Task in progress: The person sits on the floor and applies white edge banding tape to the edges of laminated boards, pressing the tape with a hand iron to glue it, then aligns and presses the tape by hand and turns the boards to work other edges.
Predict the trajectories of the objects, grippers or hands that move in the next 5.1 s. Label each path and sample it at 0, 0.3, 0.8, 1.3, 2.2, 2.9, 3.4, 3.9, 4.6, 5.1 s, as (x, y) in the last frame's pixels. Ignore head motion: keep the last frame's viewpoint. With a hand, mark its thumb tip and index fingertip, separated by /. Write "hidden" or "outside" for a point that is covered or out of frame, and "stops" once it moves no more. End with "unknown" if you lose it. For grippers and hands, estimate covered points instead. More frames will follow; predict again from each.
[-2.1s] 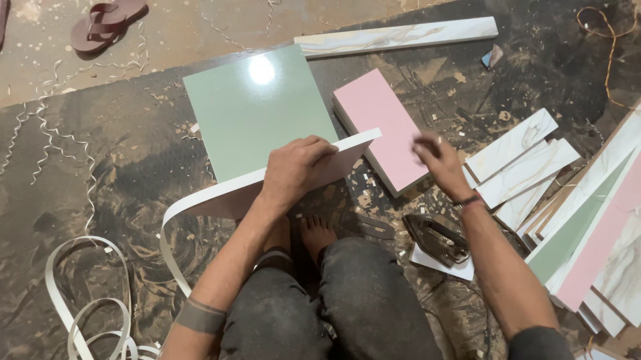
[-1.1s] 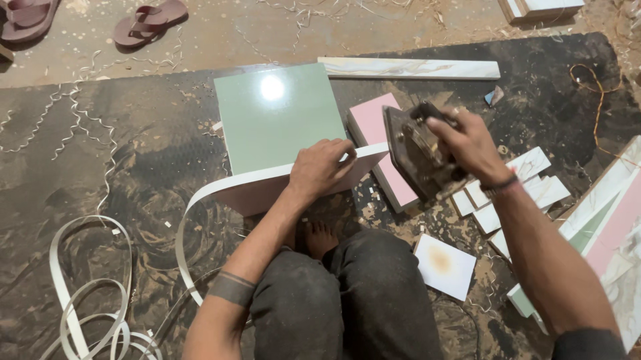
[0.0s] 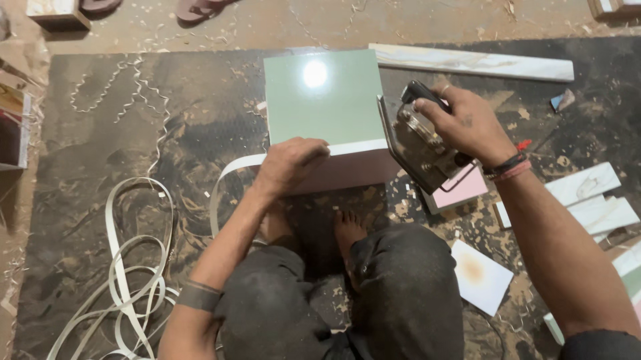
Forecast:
pink laminated board: (346, 168) (344, 168) (342, 172) (333, 176) (334, 180) (338, 180) (308, 181) (310, 179) (337, 183) (346, 181)
metal hand iron with black handle: (423, 140) (424, 137) (417, 139) (357, 145) (226, 167) (247, 164) (311, 156) (293, 157) (206, 176) (203, 176)
long white edge banding tape: (252, 160) (251, 160) (252, 164) (238, 168) (244, 164) (248, 165) (264, 152) (258, 162) (255, 166) (257, 169)
left hand: (322, 157)/(323, 152) (320, 157)/(320, 152) (321, 160)/(322, 157) (309, 161)/(302, 158) (238, 162)/(238, 156) (245, 171)/(240, 160) (262, 163)/(255, 147) (256, 173)/(253, 156) (247, 168)/(250, 166) (264, 164)/(265, 168)
right hand: (420, 104)/(428, 99) (433, 104)/(443, 97) (429, 101)/(438, 95) (369, 104)/(382, 97) (254, 117)/(270, 109) (278, 124)/(293, 107) (345, 115)/(359, 101) (329, 115)/(341, 103) (261, 124)/(276, 110) (262, 124)/(276, 109)

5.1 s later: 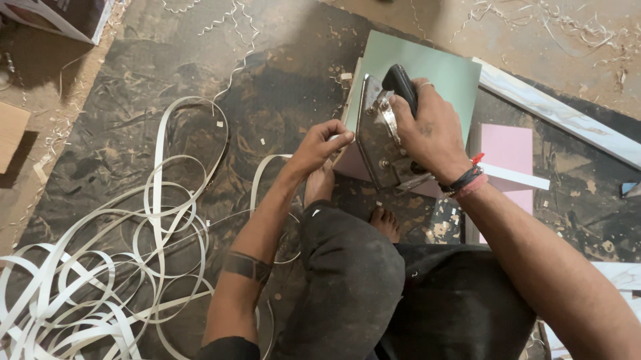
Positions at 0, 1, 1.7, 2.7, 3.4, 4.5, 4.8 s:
pink laminated board: (425, 184) (421, 179) (414, 171) (420, 175) (427, 175) (436, 175) (432, 174)
metal hand iron with black handle: (385, 132) (399, 131) (561, 179) (523, 310) stops
long white edge banding tape: (340, 138) (295, 155) (354, 136) (352, 142) (363, 141) (424, 158) (398, 147)
left hand: (351, 135)/(347, 140) (347, 144)/(347, 136) (339, 144)/(341, 133) (338, 146)/(338, 139) (357, 145)/(353, 131) (434, 182)/(457, 131) (417, 127)/(415, 105)
right hand: (395, 98)/(408, 88) (389, 101)/(406, 92) (551, 149)/(567, 140) (504, 246)/(515, 227) (502, 186)/(510, 173) (475, 188)/(492, 179) (492, 199)/(497, 174)

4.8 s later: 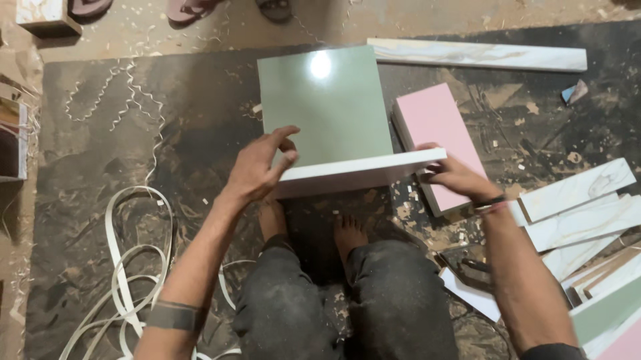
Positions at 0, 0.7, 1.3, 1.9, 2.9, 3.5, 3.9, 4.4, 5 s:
pink laminated board: (346, 178) (358, 173) (344, 178) (334, 177) (339, 177) stops
long white edge banding tape: (290, 174) (220, 194) (256, 180) (283, 172) (280, 169) (280, 171) (281, 171) (281, 174) (280, 178)
left hand: (294, 151)/(292, 128) (276, 128)/(259, 97) (364, 133)/(346, 120) (276, 126)/(281, 127) (266, 123)/(269, 123) (271, 127)/(272, 134) (273, 128)/(273, 138) stops
right hand: (420, 173)/(415, 148) (283, 146)/(286, 145) (407, 115)/(403, 140) (369, 136)/(374, 135) (448, 131)/(438, 138) (440, 143)/(446, 150) (444, 142)/(447, 143) (441, 148)/(441, 149) (408, 111)/(403, 110)

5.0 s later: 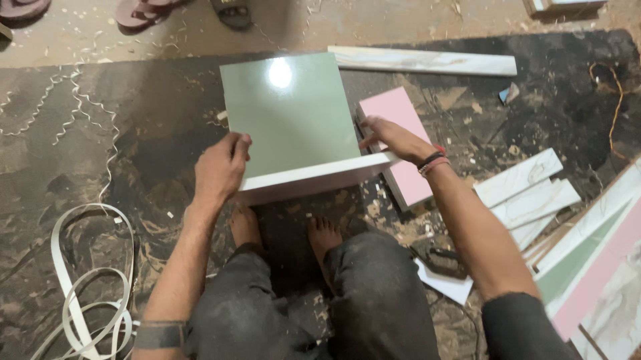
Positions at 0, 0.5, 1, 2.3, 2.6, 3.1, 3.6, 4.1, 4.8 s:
pink laminated board: (316, 181) (310, 187) (305, 181) (319, 184) (318, 181) (313, 181) (332, 180) (332, 182) (332, 187)
metal hand iron with black handle: (443, 262) (443, 262) (443, 262) (443, 262) (443, 262) (443, 262) (443, 262) (441, 257) (461, 168)
long white edge banding tape: (253, 183) (252, 181) (235, 181) (304, 171) (252, 173) (236, 179) stops
left hand: (245, 134)/(247, 143) (236, 133)/(235, 133) (207, 140)/(231, 140) (290, 184)/(289, 166) (253, 187)/(250, 174) (234, 188)/(233, 171) (323, 170)/(329, 165) (326, 176)/(324, 164) (327, 172)/(319, 162)
right hand: (373, 113)/(368, 113) (270, 161)/(282, 152) (362, 123)/(368, 132) (367, 176)/(369, 166) (385, 165)/(396, 139) (396, 155)/(397, 144) (391, 158)/(392, 145) (431, 258)/(443, 249) (478, 132)/(473, 141)

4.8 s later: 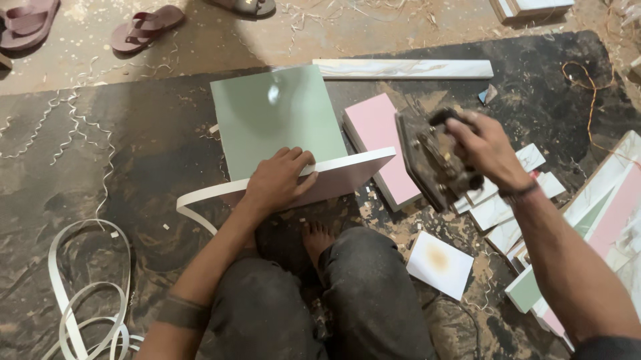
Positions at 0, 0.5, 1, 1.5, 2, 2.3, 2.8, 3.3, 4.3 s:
pink laminated board: (320, 187) (324, 185) (280, 198) (298, 189) (297, 189) (300, 191) (299, 189) (308, 187) (319, 179)
metal hand iron with black handle: (437, 158) (369, 152) (260, 169) (328, 156) (360, 150) (238, 180) (159, 198) (176, 188) (214, 175)
long white edge banding tape: (228, 187) (227, 188) (246, 185) (236, 185) (235, 186) (234, 183) (200, 187) (207, 245) (223, 245)
left hand: (315, 173)/(307, 164) (316, 175)/(309, 165) (243, 195)/(233, 185) (229, 194)/(219, 186) (229, 195)/(221, 187) (225, 191)/(218, 179) (205, 186)/(205, 189) (229, 184)/(235, 181) (223, 192)/(227, 179)
right hand: (453, 126)/(450, 136) (374, 116)/(381, 112) (276, 131)/(288, 125) (343, 130)/(345, 117) (376, 123)/(378, 106) (268, 147)/(275, 129) (212, 150)/(224, 133) (214, 153)/(226, 133) (207, 162)/(216, 138)

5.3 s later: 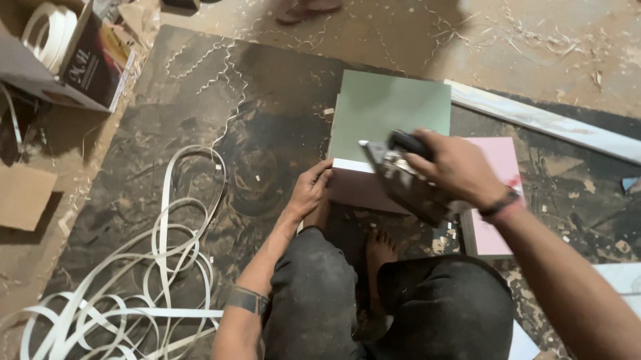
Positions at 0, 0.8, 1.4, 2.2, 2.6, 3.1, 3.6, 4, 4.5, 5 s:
pink laminated board: (391, 190) (406, 199) (397, 196) (400, 197) (395, 197) (394, 200) (393, 197) (412, 196) stops
metal hand iron with black handle: (409, 178) (356, 174) (506, 196) (386, 178) (549, 206) (502, 317) (504, 323) stops
long white edge banding tape: (343, 164) (314, 184) (340, 170) (335, 170) (334, 172) (327, 174) (328, 176) (332, 176) (344, 172) (335, 169)
left hand: (333, 168)/(337, 157) (329, 175)/(334, 167) (330, 176)/(335, 166) (330, 173)/(333, 167) (324, 176)/(329, 168) (319, 180)/(323, 171) (319, 180)/(324, 172) (328, 182)/(332, 177) (331, 177)/(333, 167) (328, 145)/(331, 135)
right hand: (406, 156)/(412, 138) (354, 164)/(355, 140) (514, 184)/(514, 171) (384, 168)/(386, 149) (553, 190)/(562, 176) (495, 310)/(495, 290) (490, 170)/(482, 172) (318, 157)/(333, 141) (412, 153)/(412, 155) (549, 156)/(508, 162)

